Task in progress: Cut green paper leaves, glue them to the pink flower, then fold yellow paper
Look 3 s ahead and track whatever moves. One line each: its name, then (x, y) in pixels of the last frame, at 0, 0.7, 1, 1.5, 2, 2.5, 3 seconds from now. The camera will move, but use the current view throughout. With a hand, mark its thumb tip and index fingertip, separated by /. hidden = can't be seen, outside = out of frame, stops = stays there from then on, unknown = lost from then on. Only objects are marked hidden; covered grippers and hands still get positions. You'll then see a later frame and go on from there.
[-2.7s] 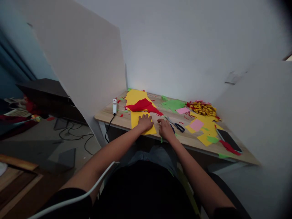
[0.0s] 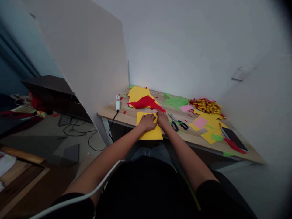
folded yellow paper sheet: (149, 127) (149, 127) (149, 127) (148, 126) (149, 122) (159, 130) (156, 125)
left hand: (157, 123)/(156, 119) (155, 120)/(155, 116) (155, 120)/(156, 116) (155, 118)/(156, 114) (137, 117)/(135, 111) (145, 122)/(138, 126) (146, 113)/(143, 115)
right hand: (159, 117)/(157, 110) (159, 119)/(156, 111) (163, 127)/(158, 118) (163, 138)/(160, 129) (161, 128)/(158, 128) (182, 126)/(181, 127) (173, 122)/(173, 125)

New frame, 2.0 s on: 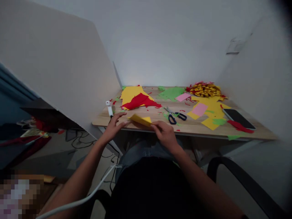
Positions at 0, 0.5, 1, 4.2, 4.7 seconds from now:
folded yellow paper sheet: (142, 121) (153, 127) (152, 122) (146, 119) (146, 119)
left hand: (127, 120)/(125, 114) (135, 123)/(129, 129) (137, 113)/(136, 115) unknown
right hand: (153, 126)/(151, 127) (174, 119)/(174, 121) (168, 116)/(168, 119) unknown

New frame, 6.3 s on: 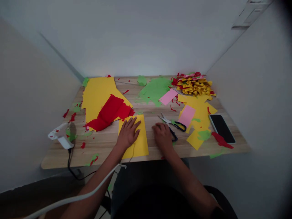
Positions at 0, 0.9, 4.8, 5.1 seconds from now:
folded yellow paper sheet: (133, 137) (138, 142) (137, 138) (137, 137)
right hand: (156, 129)/(152, 127) (149, 126)/(144, 116) (150, 147)/(147, 140) (151, 146)/(148, 140)

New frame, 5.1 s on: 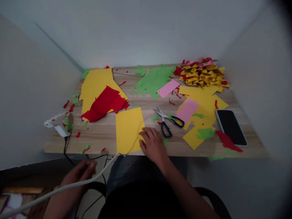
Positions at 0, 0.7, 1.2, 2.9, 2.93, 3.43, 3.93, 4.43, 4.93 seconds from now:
folded yellow paper sheet: (130, 130) (134, 133) (133, 134) (132, 123) (131, 124) (133, 126) (139, 131) (137, 136) (128, 139)
right hand: (142, 141)/(140, 134) (143, 120)/(142, 113) (146, 128)/(142, 124) (136, 141)/(134, 141) (136, 141)/(134, 142) (136, 146)/(139, 151) (137, 149)/(138, 155) (127, 148)/(138, 153) (145, 144)/(147, 148)

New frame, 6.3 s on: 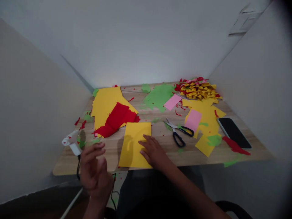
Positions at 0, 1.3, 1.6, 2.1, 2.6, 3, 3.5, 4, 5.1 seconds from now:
folded yellow paper sheet: (136, 145) (144, 151) (144, 151) (145, 145) (146, 145) (145, 145) (145, 144) stops
left hand: (107, 154)/(107, 150) (148, 134)/(151, 126) (149, 134)/(151, 126) (153, 131)/(151, 122) stops
right hand: (142, 150)/(139, 142) (156, 132)/(151, 127) (159, 142)/(153, 136) (157, 131)/(153, 126) (156, 128)/(152, 123) (162, 143)/(156, 138) (172, 163)/(163, 160) (156, 129)/(152, 122) (165, 149)/(159, 140)

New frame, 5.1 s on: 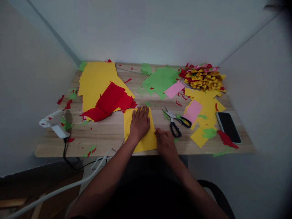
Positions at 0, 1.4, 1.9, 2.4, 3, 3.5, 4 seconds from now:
folded yellow paper sheet: (140, 130) (141, 131) (140, 130) (143, 130) (144, 121) (143, 136) (164, 132)
left hand: (149, 118)/(148, 108) (149, 117)/(148, 108) (149, 117)/(148, 107) (143, 115)/(143, 107) (119, 128)/(116, 125) (135, 149)/(137, 144) (162, 133)/(161, 122)
right hand: (161, 138)/(155, 129) (153, 115)/(150, 106) (160, 137)/(154, 127) (150, 155)/(149, 144) (147, 135)/(147, 138) (153, 131)/(154, 141) (187, 145)/(185, 147)

